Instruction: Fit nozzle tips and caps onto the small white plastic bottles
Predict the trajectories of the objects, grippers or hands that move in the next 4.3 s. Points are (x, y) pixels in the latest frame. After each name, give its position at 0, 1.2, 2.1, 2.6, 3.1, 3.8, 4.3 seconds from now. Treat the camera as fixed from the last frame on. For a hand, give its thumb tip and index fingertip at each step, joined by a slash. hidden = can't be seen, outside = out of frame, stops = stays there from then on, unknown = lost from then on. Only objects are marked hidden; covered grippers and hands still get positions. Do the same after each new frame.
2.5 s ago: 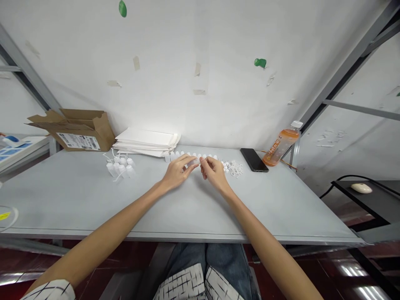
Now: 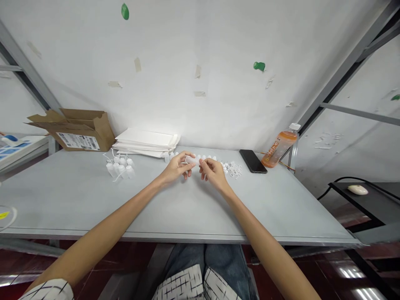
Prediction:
small white plastic bottle: (192, 161) (182, 159) (184, 158) (184, 158) (185, 159) (192, 165) (193, 167)
small white cap: (199, 162) (232, 155) hidden hidden hidden hidden hidden
left hand: (198, 163)/(195, 158) (191, 153)/(189, 159) (191, 153)/(189, 159) (191, 153)/(189, 159) (192, 154)/(191, 159) (199, 166)/(197, 163) (200, 167)/(197, 167)
right hand: (199, 159)/(201, 169) (230, 156)/(231, 155) (227, 174)/(223, 173) (226, 175)/(223, 174) (227, 167)/(226, 169) (201, 167)/(201, 169) (205, 166)/(205, 170)

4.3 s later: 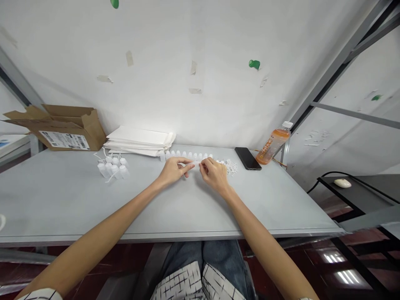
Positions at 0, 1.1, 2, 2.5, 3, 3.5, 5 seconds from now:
right hand: (202, 164)/(201, 168) (200, 166)/(193, 161) (203, 167)/(196, 165) (204, 166)/(196, 165) (203, 165)/(195, 166) (202, 163)/(195, 163) (234, 157)/(235, 158)

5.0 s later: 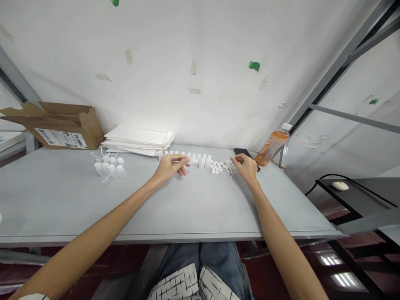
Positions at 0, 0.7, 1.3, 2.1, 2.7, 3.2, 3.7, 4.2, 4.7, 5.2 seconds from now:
small white plastic bottle: hidden hidden hidden hidden hidden hidden (141, 169) (185, 165) (190, 161) (189, 156)
white cap with long nozzle: hidden hidden hidden hidden hidden hidden hidden (179, 167) (184, 156) (176, 148)
left hand: (192, 160)/(190, 161) (190, 156)/(190, 163) (185, 154)/(186, 151) (181, 157)/(185, 155) (139, 147)/(143, 150) (123, 162)/(122, 167) (138, 161)/(140, 167) (188, 160)/(184, 163) (191, 159)/(188, 159) (182, 149)/(182, 157)
right hand: (232, 158)/(234, 159) (215, 154)/(213, 156) (190, 148)/(189, 150) (199, 159)/(196, 160) (199, 155)/(199, 154) (200, 152)/(200, 155) (198, 152)/(199, 155) (185, 169)/(187, 169) (184, 165)/(185, 165) (190, 151)/(191, 158)

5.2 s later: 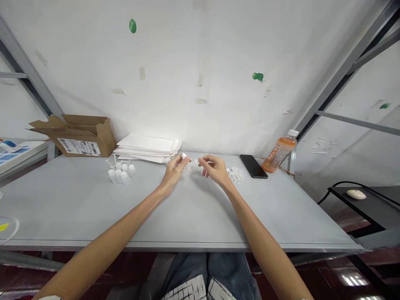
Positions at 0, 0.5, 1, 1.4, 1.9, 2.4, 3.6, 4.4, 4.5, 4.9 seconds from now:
small white plastic bottle: (196, 163) (195, 168) (193, 167) (188, 166) (182, 168) (182, 168) (177, 161) (178, 163) (179, 163) (188, 165)
white cap with long nozzle: (184, 156) hidden hidden hidden (188, 167) (189, 167) (183, 157) (184, 159) (185, 159) (195, 160)
left hand: (190, 157)/(190, 164) (202, 171)/(195, 176) (196, 167)/(196, 171) (191, 160)/(183, 175) (185, 154)/(181, 172) (186, 155)/(181, 171) (182, 153)/(183, 162) (182, 155)/(182, 163) (183, 156)/(181, 164) (195, 164)/(194, 165)
right hand: (198, 158)/(199, 165) (194, 161)/(202, 172) (194, 159)/(200, 170) (190, 162)/(196, 171) (188, 169)/(189, 168) (187, 168)/(189, 168) (232, 163)/(233, 162) (230, 180)/(229, 179) (231, 180)/(231, 180) (203, 163)/(204, 166)

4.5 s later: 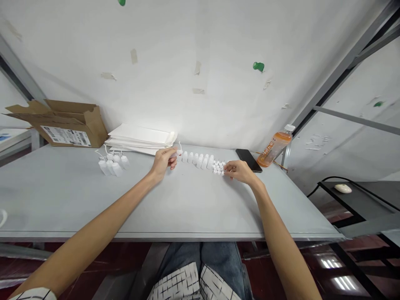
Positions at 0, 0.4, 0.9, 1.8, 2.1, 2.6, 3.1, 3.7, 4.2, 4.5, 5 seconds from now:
small white plastic bottle: (174, 155) (183, 157) (186, 160) (185, 158) (185, 157) (184, 159) (184, 156) (190, 163) (190, 163) (191, 163) (193, 165)
white cap with long nozzle: (180, 151) (190, 153) (193, 158) (221, 154) (238, 150) (238, 158) (236, 161) hidden hidden hidden hidden
left hand: (178, 148)/(176, 156) (190, 156)/(190, 158) (191, 160)/(193, 158) (192, 152)/(190, 160) (192, 157)/(191, 155) (189, 158)/(188, 154) (189, 156)/(187, 153) (194, 166)/(192, 162) (192, 167)/(191, 162) (193, 168)/(192, 166) (194, 167)/(191, 167)
right hand: (226, 173)/(226, 173) (198, 156)/(199, 158) (193, 153)/(194, 160) (226, 143)/(223, 150) (238, 146)/(236, 151) (235, 155)/(237, 159) (234, 157)/(235, 163) (244, 157)/(243, 159) (244, 159)/(243, 161) (241, 157)/(240, 160) (241, 157)/(240, 160)

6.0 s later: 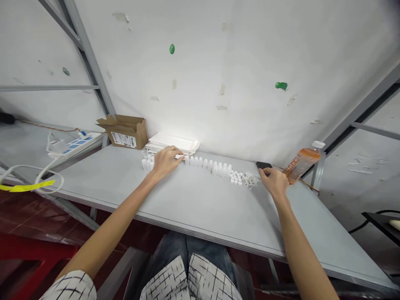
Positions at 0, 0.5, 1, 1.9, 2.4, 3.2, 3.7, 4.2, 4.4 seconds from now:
bunch of white nozzle bottles: (148, 163) (148, 163) (152, 159) (176, 167) (173, 165) (172, 162) (178, 165) (182, 165) (182, 166)
white bottle with nozzle cap: hidden hidden hidden (189, 169) (189, 169) (194, 178) (202, 183) stops
left hand: (183, 156)/(183, 156) (153, 157)/(152, 155) (159, 163)/(145, 143) (183, 171)/(181, 166) (180, 171)/(178, 166) (180, 168)/(177, 158) (186, 171)/(184, 165) (191, 172)/(190, 164) (191, 174)/(189, 167)
right hand: (261, 170)/(260, 173) (257, 171)/(258, 172) (257, 171)/(257, 172) (257, 170)/(256, 173) (245, 166)/(243, 171) (192, 179)/(192, 178) (201, 188)/(199, 185) (204, 187)/(200, 182) (205, 186)/(201, 181)

